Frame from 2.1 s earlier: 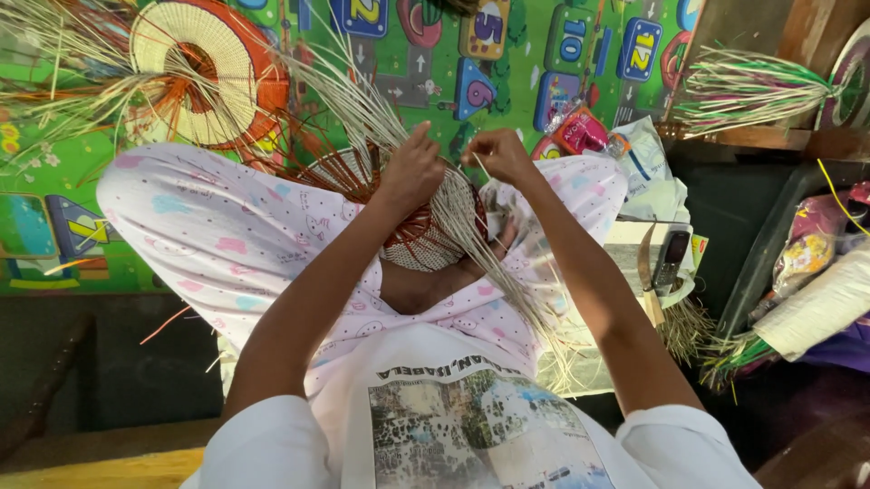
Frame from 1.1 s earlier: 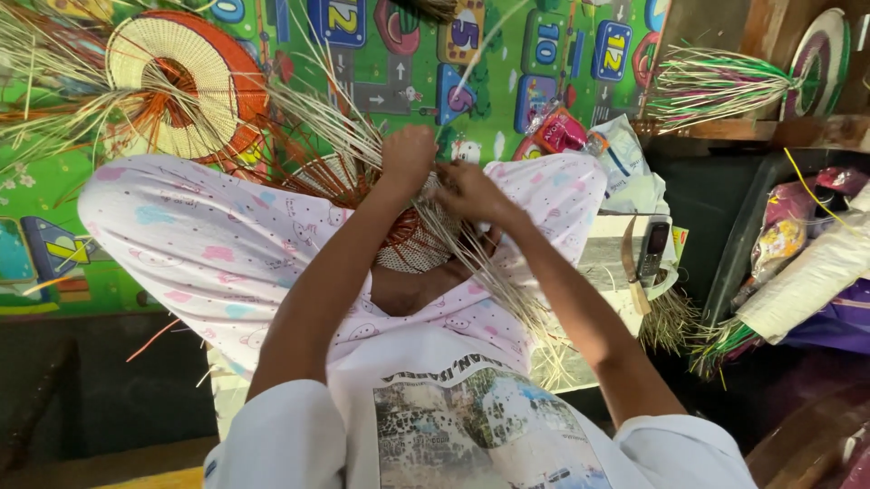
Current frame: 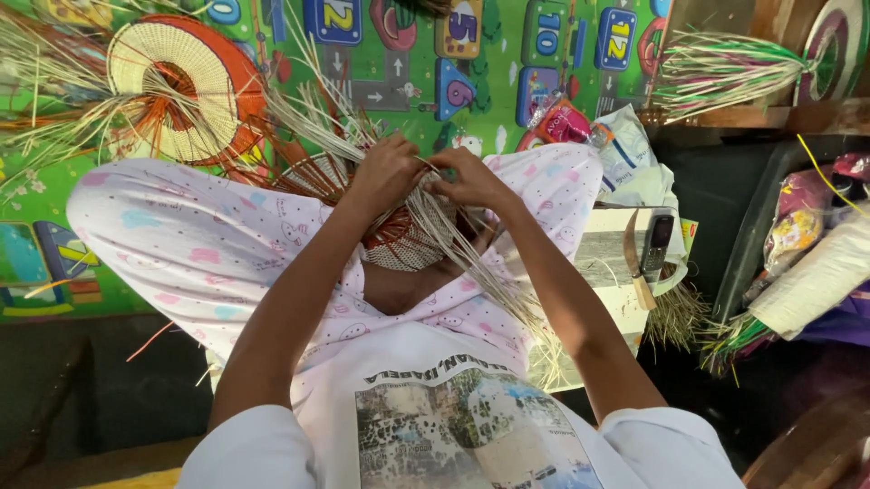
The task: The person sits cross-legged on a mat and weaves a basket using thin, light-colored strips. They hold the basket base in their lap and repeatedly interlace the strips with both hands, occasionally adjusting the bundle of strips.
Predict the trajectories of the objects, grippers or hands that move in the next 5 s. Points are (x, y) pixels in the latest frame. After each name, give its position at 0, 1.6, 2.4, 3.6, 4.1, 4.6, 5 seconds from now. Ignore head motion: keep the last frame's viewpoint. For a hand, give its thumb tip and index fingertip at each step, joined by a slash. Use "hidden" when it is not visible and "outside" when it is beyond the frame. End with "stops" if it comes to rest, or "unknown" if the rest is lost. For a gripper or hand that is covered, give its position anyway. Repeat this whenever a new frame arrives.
partly woven basket with loose pale strips: (411, 228) (407, 226) (419, 212) (418, 265) (427, 266) (422, 258) (423, 255)
left hand: (426, 169)/(416, 171) (366, 228)/(359, 227) unknown
right hand: (428, 188)/(424, 168) (414, 159)/(411, 140) (388, 243)/(373, 234) (422, 194)/(415, 187) (435, 220)/(436, 217) (433, 240)/(431, 228) (430, 230)/(431, 221)

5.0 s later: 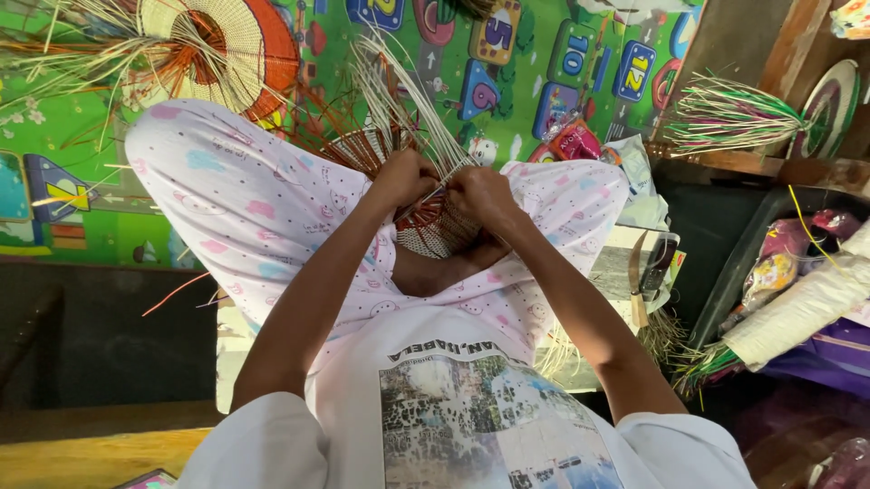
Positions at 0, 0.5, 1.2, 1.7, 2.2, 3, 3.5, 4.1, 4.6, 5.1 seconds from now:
left hand: (434, 186)/(438, 186) (437, 188)/(440, 189) (432, 180)/(425, 190) (441, 178)/(435, 185) (436, 175)/(421, 195) (443, 169)/(425, 173) (443, 172)/(431, 184) (442, 165)/(433, 187) (438, 169)/(428, 184) (437, 169)/(431, 187)
right hand: (448, 197)/(449, 189) (450, 182)/(449, 188) (442, 175)/(453, 181) (439, 173)/(442, 166) (450, 201)/(465, 199) (438, 173)/(449, 169) (441, 159)/(449, 152) (429, 153)/(430, 155) (452, 194)/(450, 192) (438, 170)/(447, 165)

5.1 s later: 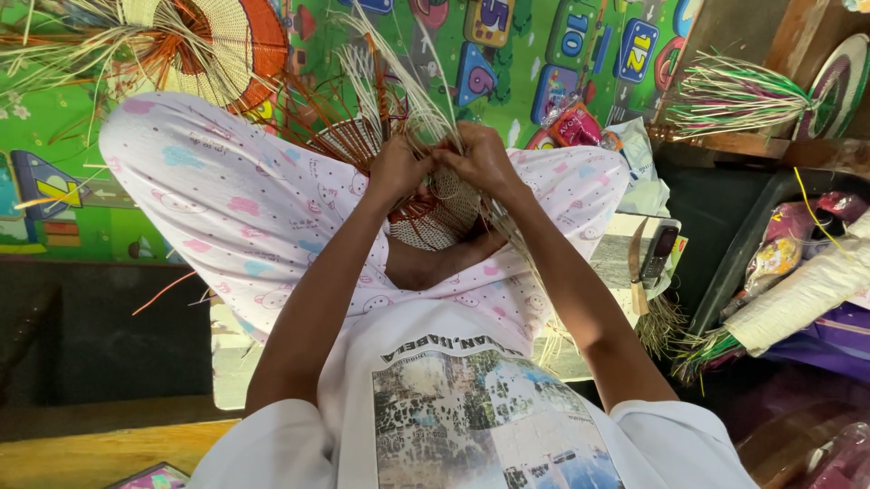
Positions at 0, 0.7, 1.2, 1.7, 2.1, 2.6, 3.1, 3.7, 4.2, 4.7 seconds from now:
left hand: (437, 156)/(431, 175) (441, 173)/(426, 176) (443, 158)/(419, 166) (442, 164)/(437, 171) (442, 164)/(429, 159) (441, 164)/(424, 172) (451, 166)/(431, 172) (446, 165)/(435, 168) (448, 162)/(440, 170) (445, 157)/(435, 172)
right hand: (438, 157)/(447, 152) (433, 151)/(434, 160) (448, 164)/(465, 162) (438, 138)/(456, 141) (451, 183)/(472, 185) (450, 161)/(454, 152) (457, 159)/(472, 170) (461, 176)/(475, 176) (454, 161)/(460, 159) (447, 151)/(463, 150)

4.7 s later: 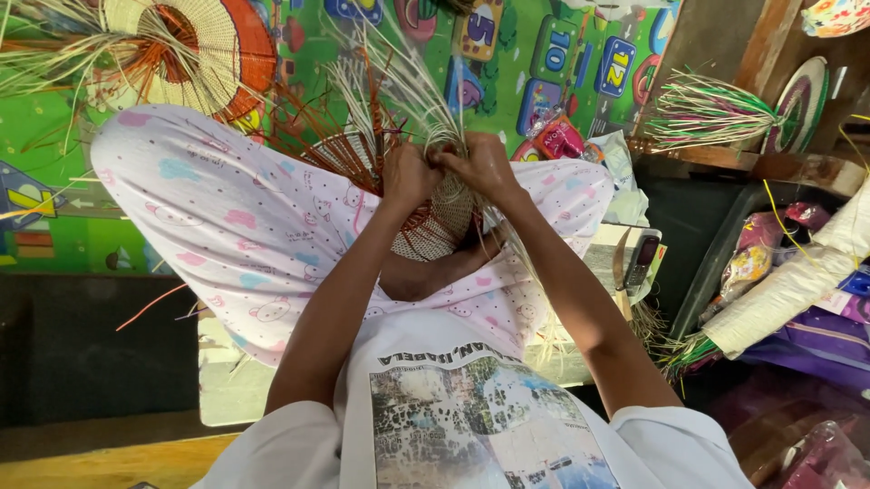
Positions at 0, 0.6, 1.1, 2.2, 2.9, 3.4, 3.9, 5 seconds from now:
left hand: (435, 161)/(426, 176) (438, 164)/(425, 176) (436, 166)/(425, 176) (442, 160)/(423, 172) (448, 162)/(431, 170) (444, 159)/(427, 171) (450, 166)/(430, 173) (364, 45)/(355, 57)
right hand: (439, 155)/(454, 154) (445, 167)/(454, 171) (451, 160)/(457, 176) (452, 159)/(458, 145) (457, 175)/(480, 177) (451, 165)/(459, 155) (462, 167)/(486, 160) (493, 199)/(498, 198)

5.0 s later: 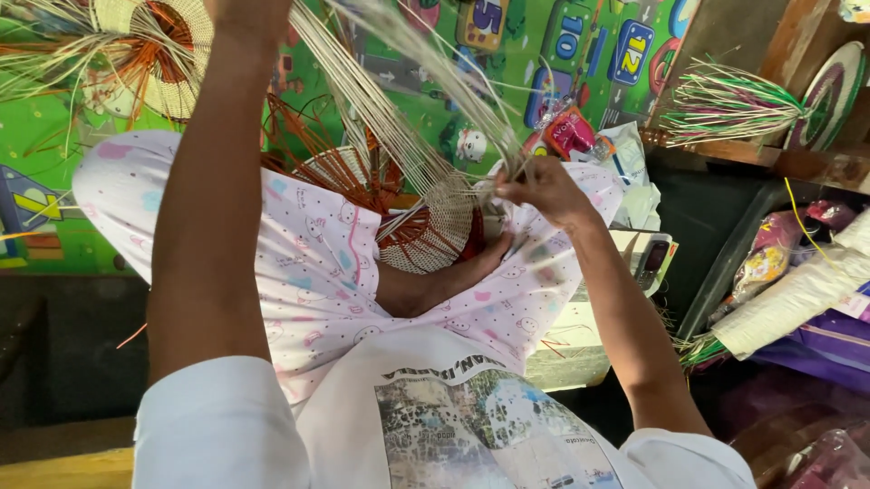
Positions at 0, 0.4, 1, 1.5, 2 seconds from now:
left hand: (357, 46)/(348, 58) (411, 116)/(407, 111) (437, 172)/(450, 159) (438, 163)/(434, 152) (439, 164)/(431, 170)
right hand: (491, 209)/(497, 207) (553, 340)/(540, 322) (471, 166)/(458, 149) (450, 146)/(454, 144) (540, 56)/(533, 50)

